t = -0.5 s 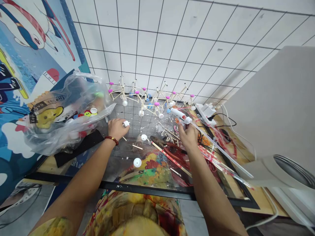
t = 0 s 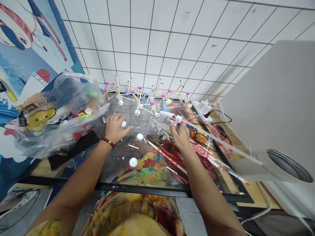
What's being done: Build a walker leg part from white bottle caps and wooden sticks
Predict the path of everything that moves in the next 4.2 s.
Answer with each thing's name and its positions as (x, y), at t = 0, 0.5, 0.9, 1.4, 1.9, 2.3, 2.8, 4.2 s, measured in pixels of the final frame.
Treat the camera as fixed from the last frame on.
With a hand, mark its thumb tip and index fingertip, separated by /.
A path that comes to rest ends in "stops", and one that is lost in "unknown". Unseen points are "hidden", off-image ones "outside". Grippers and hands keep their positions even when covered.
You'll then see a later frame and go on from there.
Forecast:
white hot glue gun: (172, 117) (170, 120) (168, 120) (166, 120) (158, 124) (157, 124) (158, 124) (160, 124)
short wooden stick: (133, 147) (133, 147) (137, 147) (111, 107) (137, 126) (137, 127) (137, 126) (138, 130)
left hand: (132, 128)/(128, 117) (137, 143)/(135, 136) (136, 147)/(137, 148) (116, 110)/(114, 108) (140, 129)/(137, 127) (140, 129)/(138, 128) (139, 129)/(137, 127) (141, 133)/(138, 131)
right hand: (172, 124)/(174, 122) (169, 124)/(170, 122) (168, 125)/(169, 122) (165, 126)/(165, 122) (158, 130)/(157, 126) stops

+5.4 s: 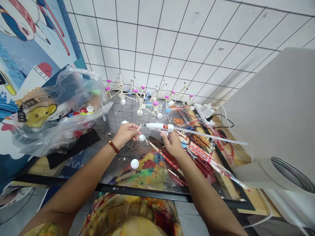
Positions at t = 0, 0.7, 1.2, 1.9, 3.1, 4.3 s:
white bottle cap piece: (125, 123) (125, 123) hidden hidden (125, 124) (138, 125)
white hot glue gun: (161, 127) (169, 123) (169, 116) (164, 117) stops
short wooden stick: (139, 128) (137, 126) (135, 122) (136, 123) (146, 126) (146, 127)
left hand: (142, 131)/(139, 129) (140, 129)/(137, 127) (138, 126)/(136, 125) (140, 125)/(137, 125) (128, 128)/(127, 121) (143, 131)/(139, 124)
right hand: (161, 133)/(160, 129) (167, 128)/(167, 124) (167, 121)/(168, 120) (169, 125)/(173, 119) (147, 128)/(146, 129) (149, 130)/(147, 129)

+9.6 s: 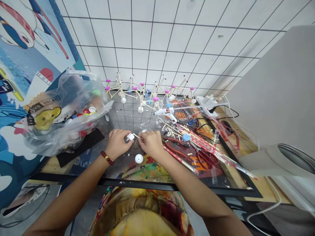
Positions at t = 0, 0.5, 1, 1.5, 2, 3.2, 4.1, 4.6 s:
short wooden stick: hidden hidden hidden hidden hidden (123, 137) (117, 139) (116, 142)
left hand: (132, 140)/(132, 134) (132, 140)/(131, 134) (132, 139)/(132, 135) (132, 140)/(132, 135) (132, 139)/(132, 135) (119, 134)/(122, 136) (114, 135)/(116, 139) (111, 138)/(116, 141)
right hand: (141, 139)/(140, 140) (140, 139)/(142, 140) (142, 138)/(142, 141) (141, 138)/(142, 140) (141, 138)/(141, 140) (149, 128)/(148, 130) (160, 119)/(157, 121) (154, 123)/(152, 125)

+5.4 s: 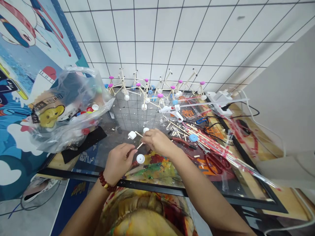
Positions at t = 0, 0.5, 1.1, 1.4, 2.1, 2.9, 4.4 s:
short wooden stick: (139, 146) (141, 144) (141, 144) (141, 144) (141, 143) (141, 143) (149, 150)
left hand: (135, 150)/(135, 150) (121, 145)/(121, 145) (121, 146)/(121, 146) (121, 146)/(121, 146) (120, 146)/(121, 146) (120, 145)/(121, 147) (133, 129)/(133, 129)
right hand: (145, 142)/(143, 145) (143, 149)/(149, 143) (139, 149)/(148, 143) (139, 150)/(148, 143) (140, 149)/(147, 141) (151, 142)/(146, 141) (161, 130)/(161, 133)

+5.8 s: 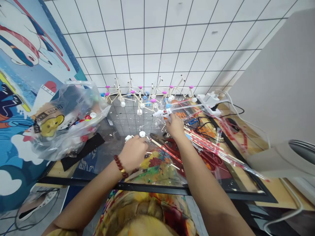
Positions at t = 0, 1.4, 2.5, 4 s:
white hot glue gun: (164, 113) (157, 115) (148, 119) (148, 119)
short wooden stick: (148, 153) (115, 123) (118, 133) hidden
left hand: (145, 150)/(144, 153) (119, 125)/(117, 124) (125, 132)/(122, 131) (133, 139)/(133, 135)
right hand: (168, 121)/(168, 116) (160, 122)/(160, 118) (156, 130)/(153, 130) (142, 139)/(141, 139)

